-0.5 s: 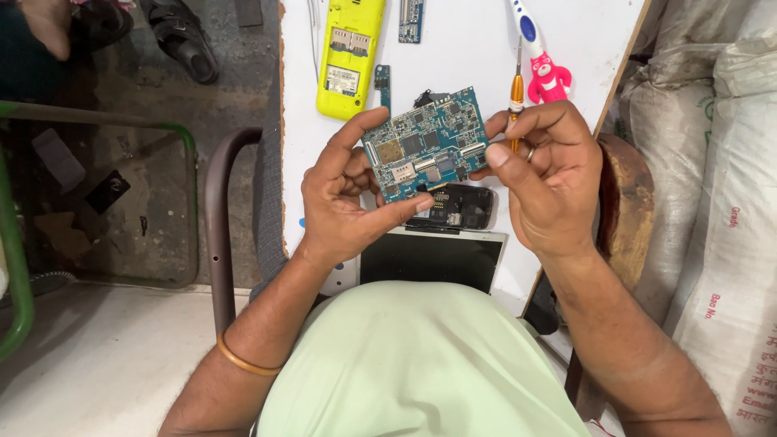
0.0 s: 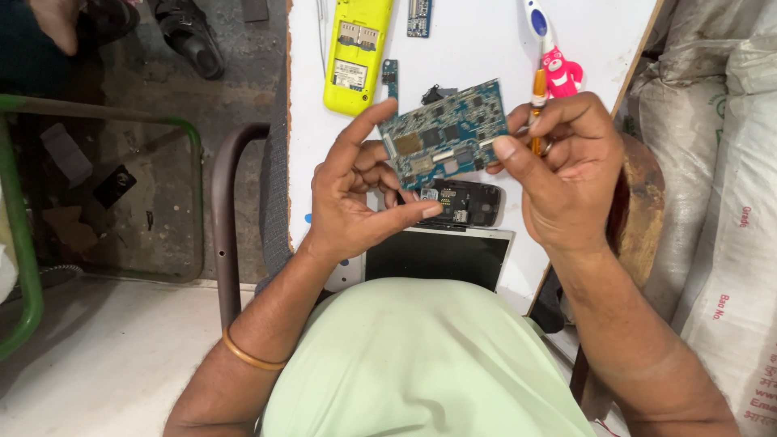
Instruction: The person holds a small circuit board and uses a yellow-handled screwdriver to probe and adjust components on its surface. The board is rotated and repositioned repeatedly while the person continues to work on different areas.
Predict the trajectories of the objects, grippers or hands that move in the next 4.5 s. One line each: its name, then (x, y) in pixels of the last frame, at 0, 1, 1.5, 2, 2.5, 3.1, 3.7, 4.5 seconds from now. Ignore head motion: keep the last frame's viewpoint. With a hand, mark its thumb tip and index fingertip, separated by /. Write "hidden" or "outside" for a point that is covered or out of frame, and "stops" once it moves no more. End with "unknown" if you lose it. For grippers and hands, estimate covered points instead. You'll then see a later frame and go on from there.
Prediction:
large blue-green circuit board: (444, 134) (452, 136) (447, 155) (453, 135) (454, 134) (453, 132) (427, 147) (427, 151)
yellow-handled screwdriver: (538, 107) (541, 101) (522, 109) (550, 105) (548, 104) (549, 105) (516, 127) (509, 127)
left hand: (431, 204)/(388, 103) (389, 162)/(392, 135) (386, 176)/(409, 142) (392, 159)/(399, 134) (382, 157)/(401, 139) (419, 180)/(401, 125) (422, 177)/(396, 118) (423, 178)/(404, 121)
right hand: (506, 144)/(537, 134) (508, 141)/(538, 124) (508, 149)/(528, 121) (513, 147)/(547, 135) (516, 144)/(548, 131) (512, 146)/(544, 132) (485, 166)/(510, 146) (482, 165)/(505, 143)

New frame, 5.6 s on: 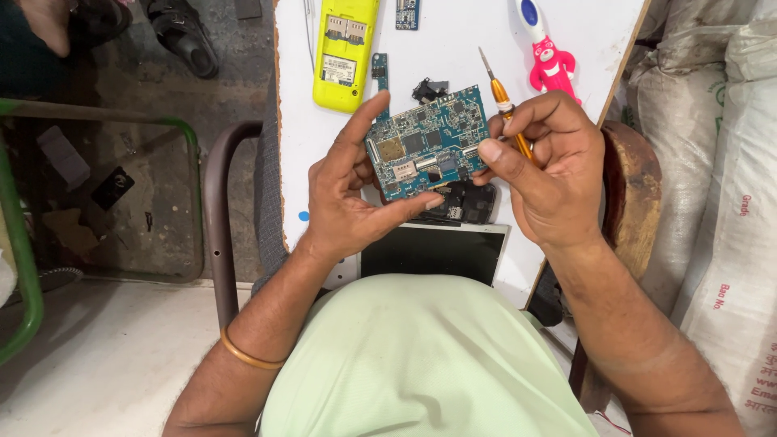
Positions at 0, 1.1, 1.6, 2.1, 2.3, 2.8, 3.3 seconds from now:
large blue-green circuit board: (429, 142) (405, 128) stops
yellow-handled screwdriver: (507, 114) (557, 164) (552, 161) (513, 173) (506, 179) (479, 188) (523, 167)
left hand: (435, 196)/(386, 95) (420, 182)/(365, 109) (416, 179)/(358, 108) (413, 177)/(358, 107) stops
right hand: (490, 145)/(508, 126) (564, 191)/(538, 165) (567, 163)/(526, 143) (514, 166)/(491, 146) (509, 181)/(486, 160) (478, 191)/(459, 170) (532, 161)/(502, 151)

